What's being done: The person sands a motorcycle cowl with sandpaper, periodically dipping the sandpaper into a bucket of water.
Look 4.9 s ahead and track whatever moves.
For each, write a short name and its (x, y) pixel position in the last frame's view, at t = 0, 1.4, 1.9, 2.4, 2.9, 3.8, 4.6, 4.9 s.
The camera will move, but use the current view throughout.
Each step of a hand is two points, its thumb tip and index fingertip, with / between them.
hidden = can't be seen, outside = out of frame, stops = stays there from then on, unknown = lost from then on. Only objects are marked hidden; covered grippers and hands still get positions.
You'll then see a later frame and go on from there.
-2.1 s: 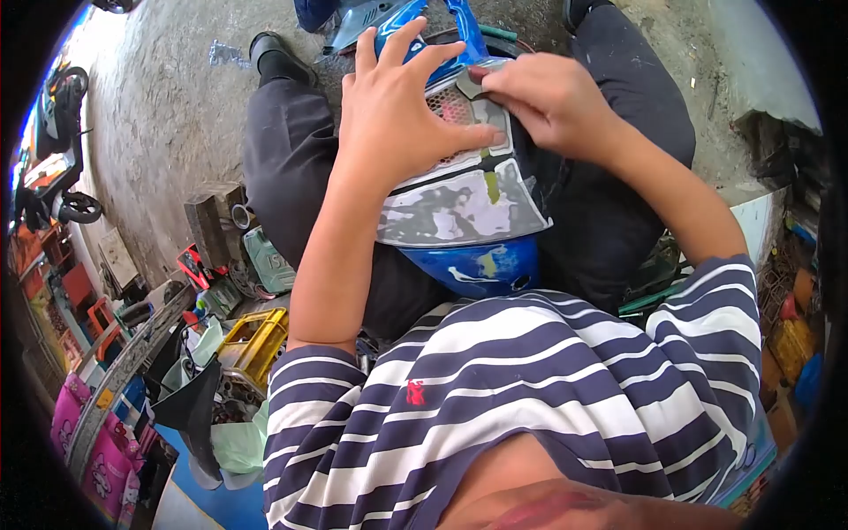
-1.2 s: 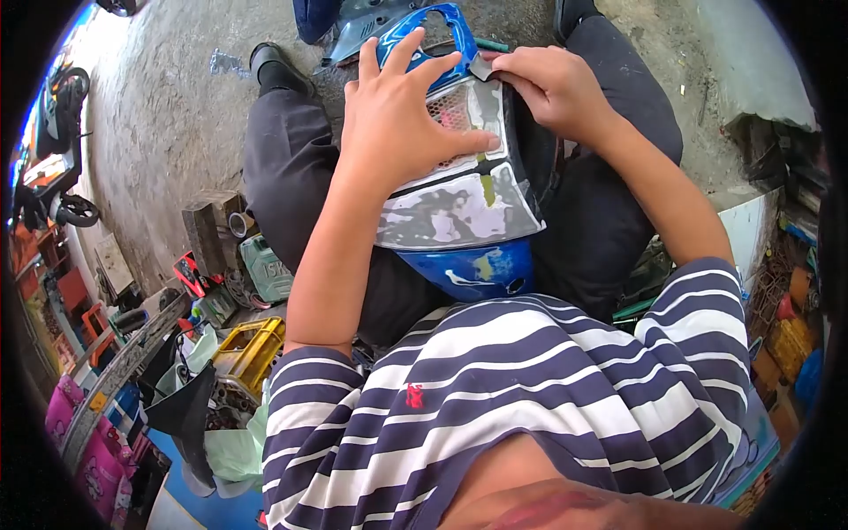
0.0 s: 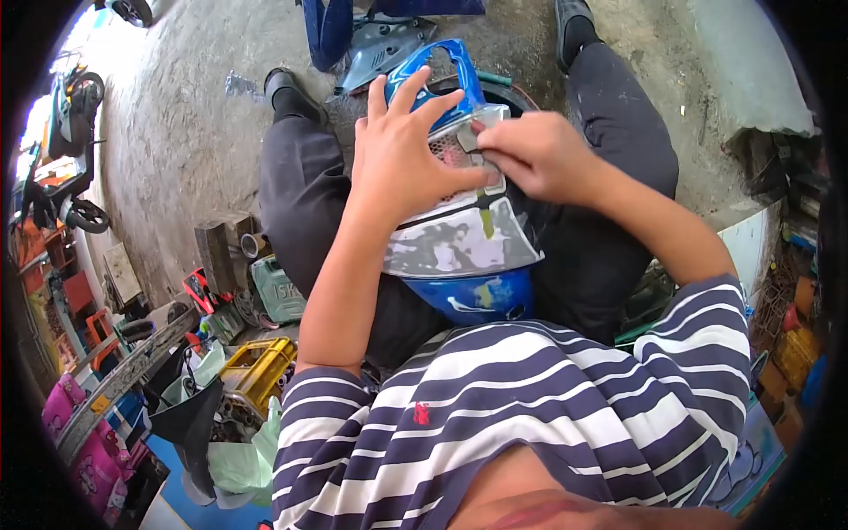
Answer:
folded piece of sandpaper: (469, 136) (477, 133) (487, 107) (485, 121) (481, 127) (481, 119) (497, 109) (493, 108)
right hand: (490, 160)/(482, 147) (498, 156)/(488, 145) (507, 124)/(494, 111) (507, 140)/(496, 129) (505, 139)/(493, 129) (507, 143)/(499, 132) (516, 128)/(507, 115) (514, 118)/(504, 110)

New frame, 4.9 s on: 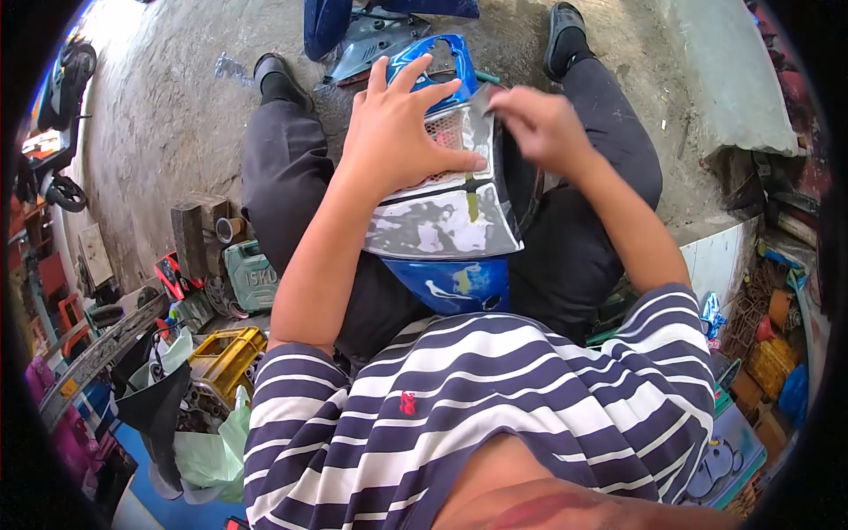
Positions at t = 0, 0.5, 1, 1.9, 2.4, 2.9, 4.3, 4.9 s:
blue and grey motorcycle cowl: (441, 197) (442, 198) (441, 197) (442, 198) (442, 203) (424, 204) (435, 180) (434, 185)
folded piece of sandpaper: (482, 101) (479, 115) (476, 108) (491, 88) (491, 82) (520, 84) (428, 98) (426, 100)
left hand: (469, 164)/(453, 83) (470, 164)/(453, 83) (467, 165)/(453, 84) (466, 167)/(452, 85) (470, 168)/(452, 85) (445, 156)/(391, 82) (458, 148)/(405, 70) (458, 151)/(406, 74)
right hand: (501, 112)/(493, 103) (500, 133)/(490, 122) (494, 123)/(486, 110) (507, 102)/(498, 91) (508, 99)/(508, 86) (526, 83)/(520, 77) (462, 104)/(441, 89) (457, 105)/(437, 92)

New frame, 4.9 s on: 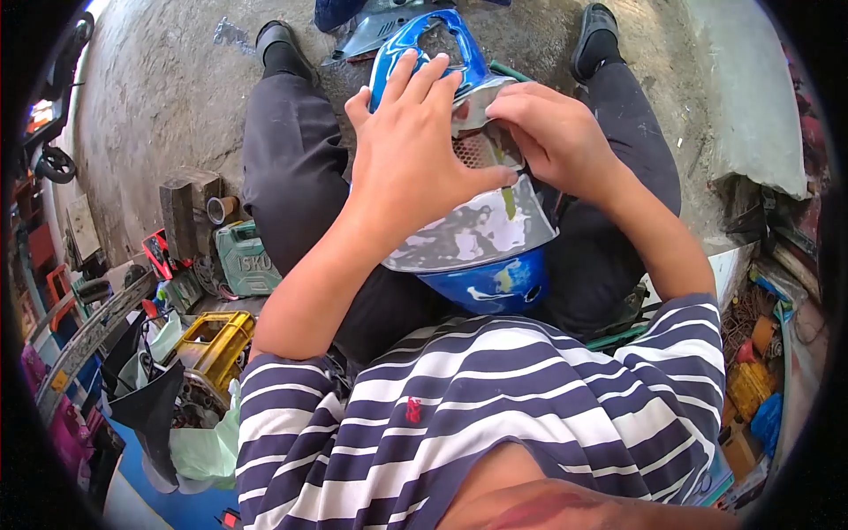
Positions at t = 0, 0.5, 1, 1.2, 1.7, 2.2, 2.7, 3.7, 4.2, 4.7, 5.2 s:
folded piece of sandpaper: (472, 111) (481, 83) (474, 101) (485, 85) (473, 115) (487, 86) (484, 84) (500, 80) (477, 122) (476, 105) (487, 81)
right hand: (505, 122)/(487, 106) (507, 97)/(500, 80) (501, 115)/(490, 103) (519, 101)/(508, 85) (507, 117)/(497, 108) (519, 98)/(512, 84) (515, 98)/(507, 82) (523, 106)/(513, 86) (514, 137)/(501, 135) (514, 113)/(502, 96) (520, 100)/(510, 79)

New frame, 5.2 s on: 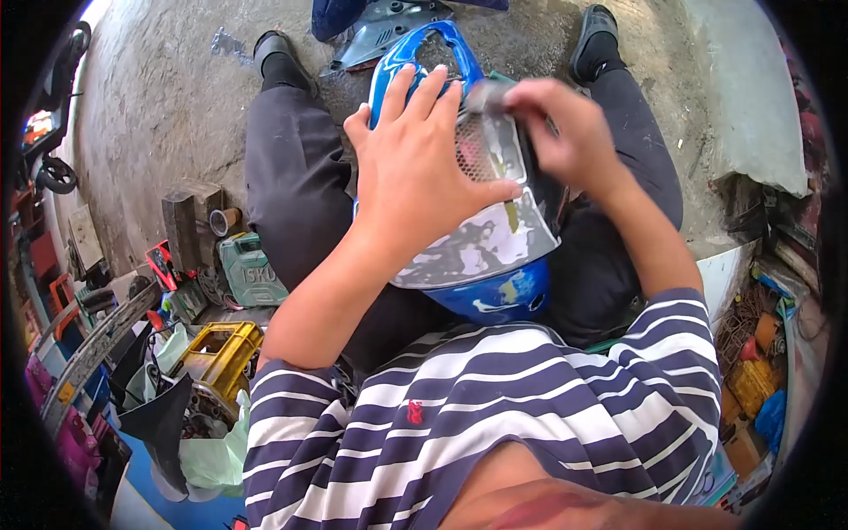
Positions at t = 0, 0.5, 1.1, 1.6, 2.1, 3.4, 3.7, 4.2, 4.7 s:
folded piece of sandpaper: (488, 97) (496, 84) (475, 116) (493, 93) (485, 104) (479, 116) (488, 93) (486, 95) (483, 109)
left hand: (500, 185)/(451, 88) (503, 183)/(444, 68) (501, 186)/(437, 62) (506, 183)/(441, 59) (506, 187)/(444, 58) (507, 181)/(449, 34) stops
right hand: (521, 115)/(512, 95) (523, 105)/(513, 84) (510, 132)/(498, 116) (525, 107)/(514, 92) (518, 120)/(506, 111) (507, 129)/(498, 127) (522, 113)/(515, 98) (517, 117)/(509, 105) (520, 127)/(505, 113)

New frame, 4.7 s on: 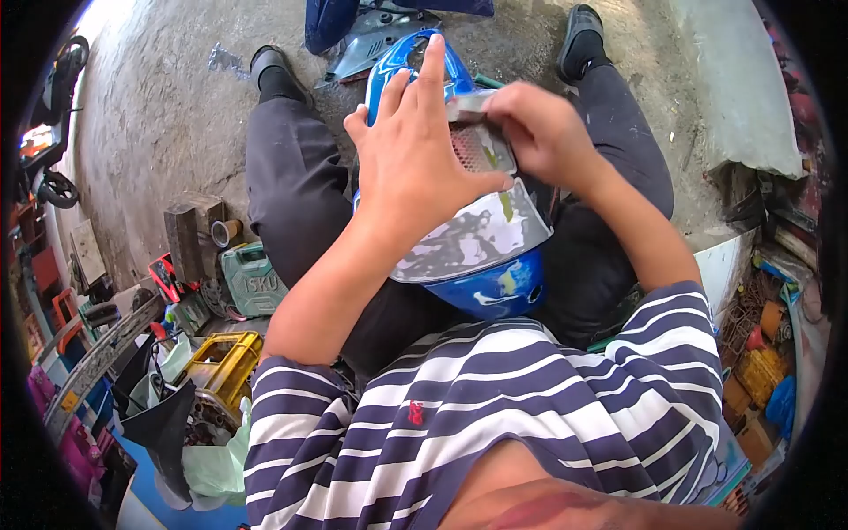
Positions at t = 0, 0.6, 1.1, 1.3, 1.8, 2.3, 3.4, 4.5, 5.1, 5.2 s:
folded piece of sandpaper: (466, 107) (464, 112) (466, 101) (467, 106) (484, 85) (486, 79) (485, 86) (477, 104) (482, 77) (478, 103)
right hand: (504, 123)/(487, 110) (493, 126)/(480, 121) (502, 116)/(490, 100) (502, 126)/(488, 109) (510, 101)/(500, 86) (513, 90)/(500, 75) (515, 100)/(509, 91) (505, 119)/(484, 106) (513, 97)/(486, 74) (507, 120)/(484, 100)

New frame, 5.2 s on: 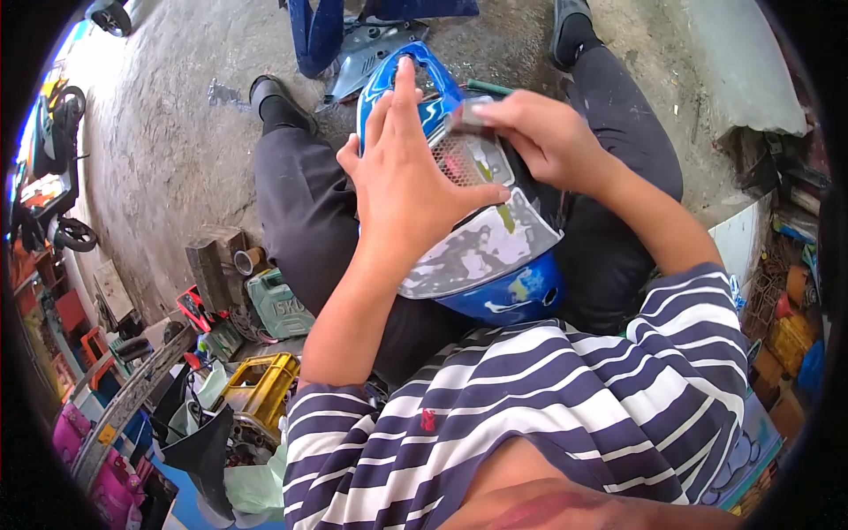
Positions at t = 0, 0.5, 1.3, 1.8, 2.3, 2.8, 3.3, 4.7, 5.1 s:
folded piece of sandpaper: (466, 115) (461, 120) (460, 100) (461, 103) (458, 130) (450, 132) (462, 120) (457, 125) (456, 126)
right hand: (499, 127)/(471, 111) (494, 133)/(459, 120) (490, 111)/(464, 96) (498, 120)/(472, 105) (491, 144)/(464, 136) (483, 131)/(469, 116) (502, 132)/(473, 113) (491, 128)/(474, 115) (493, 129)/(476, 119)

